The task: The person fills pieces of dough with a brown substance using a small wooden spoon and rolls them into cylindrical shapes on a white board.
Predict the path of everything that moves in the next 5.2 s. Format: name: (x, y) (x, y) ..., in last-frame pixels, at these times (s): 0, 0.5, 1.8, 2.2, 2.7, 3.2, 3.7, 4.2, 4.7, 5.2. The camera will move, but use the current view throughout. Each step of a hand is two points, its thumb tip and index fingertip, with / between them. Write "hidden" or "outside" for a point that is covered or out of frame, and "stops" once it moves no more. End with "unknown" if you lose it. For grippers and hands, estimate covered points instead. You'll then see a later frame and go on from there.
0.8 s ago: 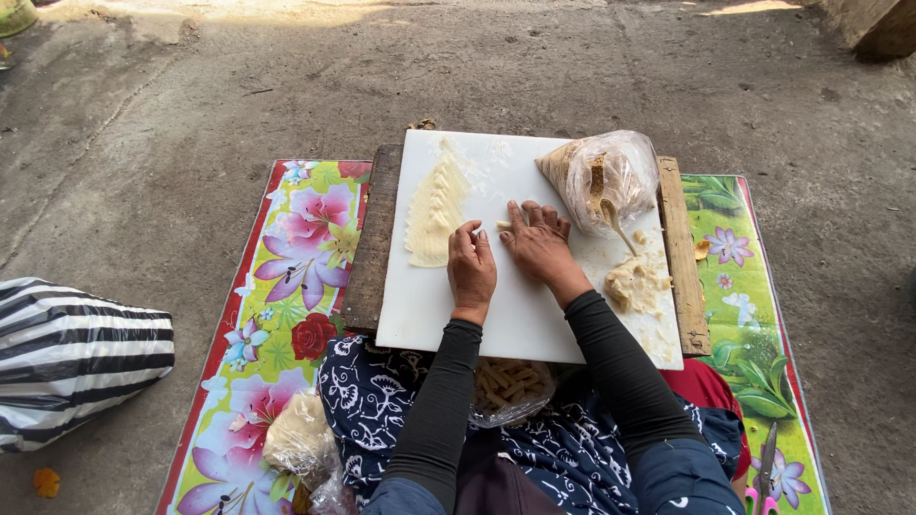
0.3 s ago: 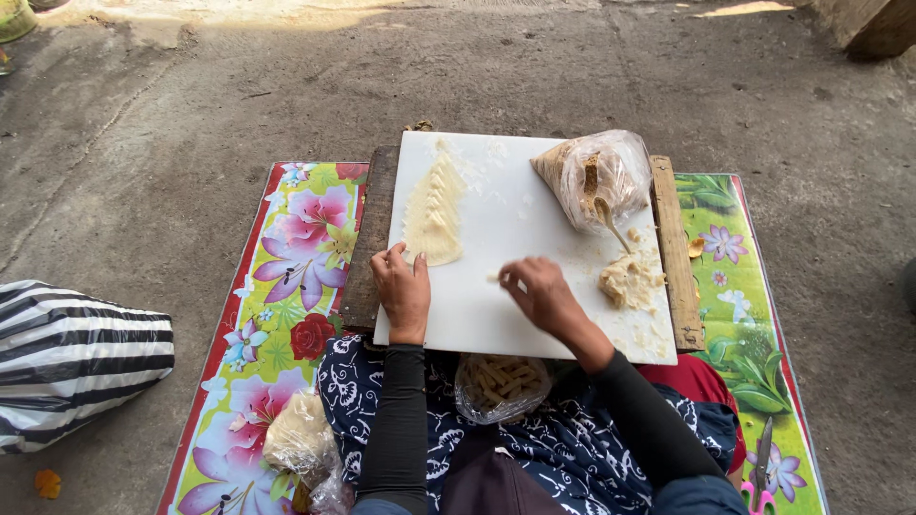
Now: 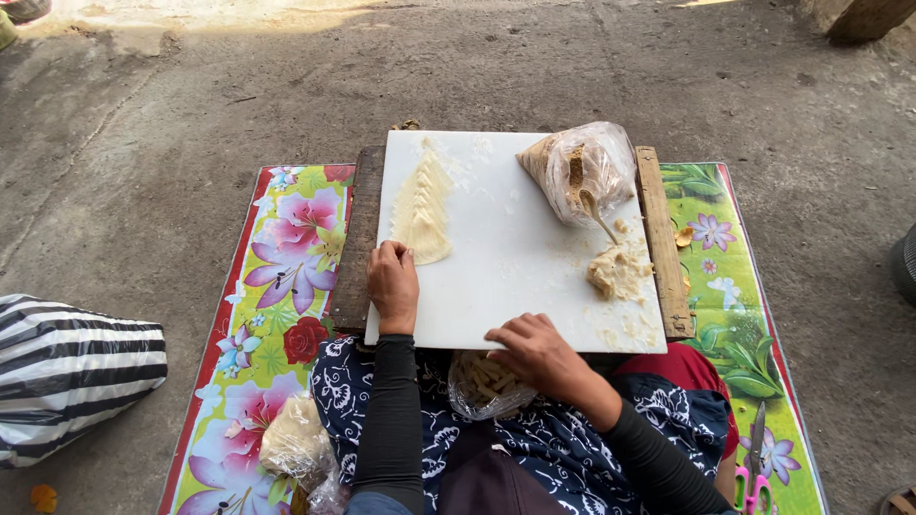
small wooden spoon: (600, 217) (593, 215) (590, 183) (551, 224) (511, 249) (509, 253) (580, 198) hidden hidden hidden
triangular dough piece: hidden (444, 206) (498, 253) stops
left hand: (412, 251)/(403, 251) (456, 197)/(449, 197) (475, 248)/(471, 247) (473, 251)/(470, 251) (472, 252)/(468, 249) (470, 251)/(467, 251) (465, 252)/(468, 246) (481, 258)/(478, 251) (486, 263)/(484, 257) (487, 263)/(485, 258)
right hand: (492, 358)/(491, 339) (603, 224)/(612, 223) (601, 183)/(607, 194) (573, 230)/(573, 234) (537, 252)/(533, 252) (541, 254)/(533, 255) (585, 207)/(596, 209) (553, 256)/(555, 252) (518, 254)/(516, 250) (499, 267)/(497, 259)

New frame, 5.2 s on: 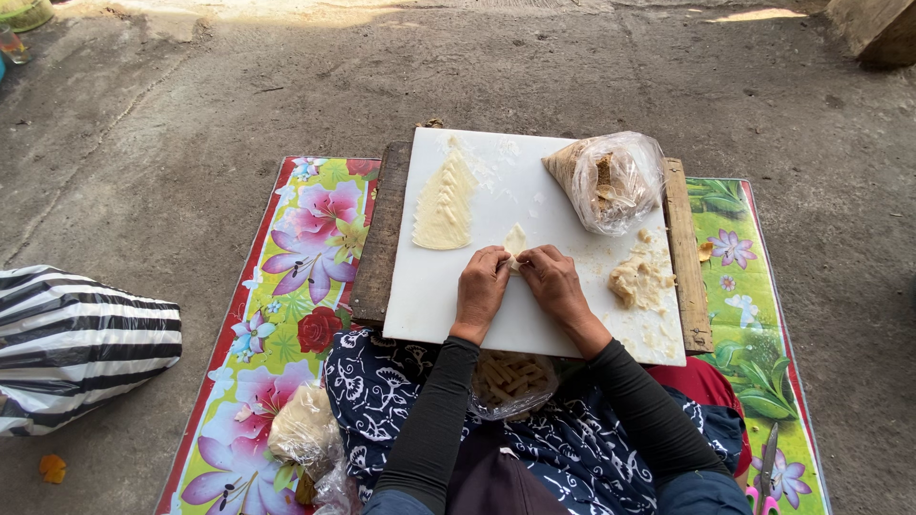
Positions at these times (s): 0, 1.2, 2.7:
right hand: (521, 267)/(519, 259) (523, 248)/(523, 243) (517, 250)/(520, 245)

